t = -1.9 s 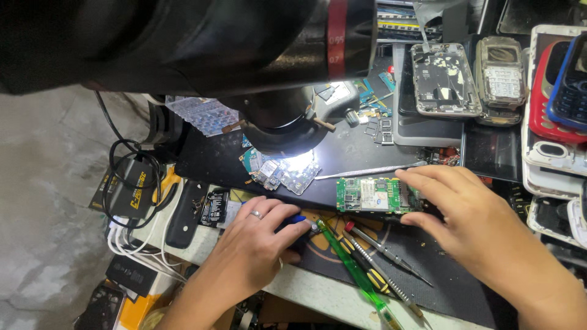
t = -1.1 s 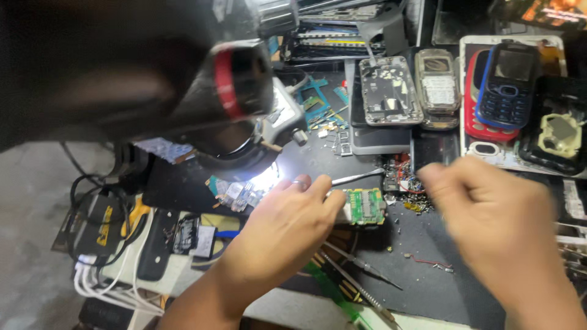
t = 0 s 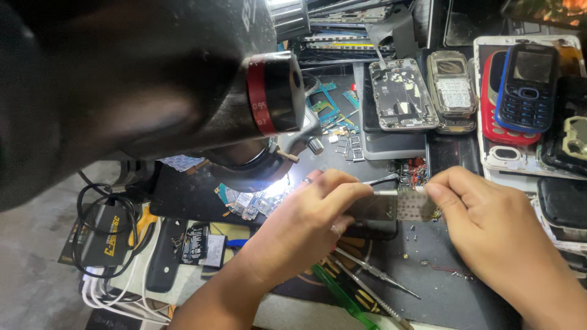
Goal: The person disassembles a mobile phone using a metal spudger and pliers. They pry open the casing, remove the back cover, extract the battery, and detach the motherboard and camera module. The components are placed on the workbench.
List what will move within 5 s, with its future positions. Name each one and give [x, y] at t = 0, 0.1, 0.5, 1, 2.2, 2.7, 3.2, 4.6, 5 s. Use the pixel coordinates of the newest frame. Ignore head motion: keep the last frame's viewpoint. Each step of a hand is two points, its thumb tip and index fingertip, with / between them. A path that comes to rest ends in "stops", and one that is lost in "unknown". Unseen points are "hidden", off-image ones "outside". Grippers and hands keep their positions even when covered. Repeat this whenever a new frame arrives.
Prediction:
green phone circuit board with keypad: [400, 205] [391, 209] [392, 210] [402, 198] [312, 265] [336, 260] [339, 256] [415, 193] [426, 185]
cracked phone LCD screen: [374, 206] [376, 204] [380, 195] [386, 186] [302, 259] [319, 243] [324, 241] [411, 176] [427, 168]
blue-handled cutting pliers: [238, 244] [238, 244] [238, 244] hidden [291, 279] [285, 301] [347, 327] [330, 279] [355, 264]
green plastic brush: [344, 296] [344, 296] [344, 296] [344, 296] [344, 296] [344, 296] [344, 296] [347, 289] [320, 256]
left hand: [348, 225]/[366, 191] [337, 217]/[366, 199] [340, 216]/[371, 200] [342, 244]/[349, 225] [301, 286]/[286, 261] [290, 324]/[285, 284] outside [317, 283]/[312, 280] [359, 273]/[343, 252]
right hand: [429, 189]/[429, 193] [416, 207]/[428, 201] [402, 220]/[410, 208] [415, 199]/[387, 179] [326, 269]/[297, 257] [331, 246]/[312, 239] [338, 234]/[317, 240] [448, 161]/[393, 170] [463, 156]/[413, 150]

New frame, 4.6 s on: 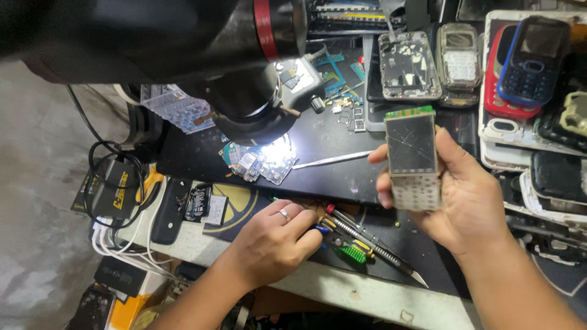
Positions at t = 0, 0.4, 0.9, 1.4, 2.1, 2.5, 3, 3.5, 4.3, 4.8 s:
green phone circuit board with keypad: [413, 160] [424, 153] [453, 154] [449, 156] [467, 152] [476, 154] [474, 156] [467, 154] [453, 135] [450, 137]
cracked phone LCD screen: [410, 144] [426, 136] [458, 134] [456, 138] [476, 138] [486, 138] [483, 140] [475, 139] [465, 121] [467, 121]
blue-handled cutting pliers: [322, 236] [342, 216] [406, 195] [410, 205] [424, 206] [427, 210] [431, 210] [427, 207] [391, 179] [357, 178]
green plastic brush: [338, 244] [346, 235] stops
left hand: [310, 243]/[306, 240] [350, 232]/[336, 210] [407, 216]/[428, 172] [415, 226]/[432, 183] [424, 226]/[442, 181] [434, 228]/[451, 179] [437, 224]/[449, 178] [429, 225]/[448, 178] [404, 204]/[412, 163] [356, 200]/[373, 165]
right hand: [448, 128]/[393, 138] [464, 123]/[414, 118] [518, 118]/[461, 91] [507, 121]/[454, 98] [532, 128]/[491, 96] [544, 128]/[503, 97] [544, 132]/[497, 98] [531, 126]/[490, 100] [467, 130]/[486, 88] [456, 141]/[493, 94]

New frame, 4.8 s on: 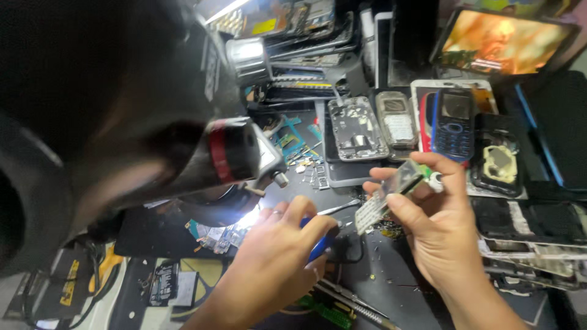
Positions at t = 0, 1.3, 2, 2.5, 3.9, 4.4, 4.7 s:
green phone circuit board with keypad: [390, 196] [394, 197] [390, 198] [382, 201] [367, 219] [380, 204] [386, 199]
cracked phone LCD screen: [400, 182] [404, 186] [400, 186] [389, 190] [343, 200] [338, 196] [347, 205]
blue-handled cutting pliers: [317, 240] [328, 233] [328, 231] [308, 203] stops
left hand: [319, 261]/[329, 227] [315, 226]/[318, 214] [329, 253]/[330, 206] [337, 226]/[333, 212] [346, 214]/[338, 201] [330, 212]/[327, 201] [345, 224]/[315, 196]
right hand: [394, 200]/[415, 158] [395, 201]/[420, 161] [392, 199]/[415, 161] [380, 209]/[405, 167] [353, 235]/[378, 198] [377, 220]/[414, 188] [406, 198]/[408, 165]

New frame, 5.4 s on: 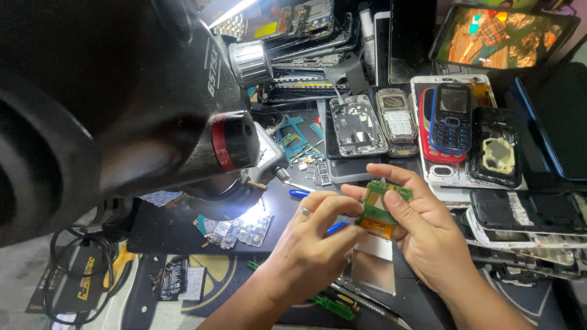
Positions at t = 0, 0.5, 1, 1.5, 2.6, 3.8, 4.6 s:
green phone circuit board with keypad: [382, 213] [368, 210] [368, 210] [365, 210] [357, 219] [435, 183] [494, 162]
cracked phone LCD screen: [372, 266] [367, 259] [354, 253] [357, 254] [329, 229] [327, 208] [346, 208]
left hand: [347, 247]/[365, 230] [356, 240]/[354, 235] [366, 247]/[367, 221] [367, 249]/[374, 223] [361, 235]/[357, 227] [351, 214]/[331, 198] [351, 217]/[336, 187]
right hand: [395, 190]/[373, 172] [394, 191]/[366, 176] [384, 195]/[363, 177] [383, 196]/[361, 178] [374, 206]/[339, 199] [480, 151]/[420, 141] [555, 143]/[487, 131]

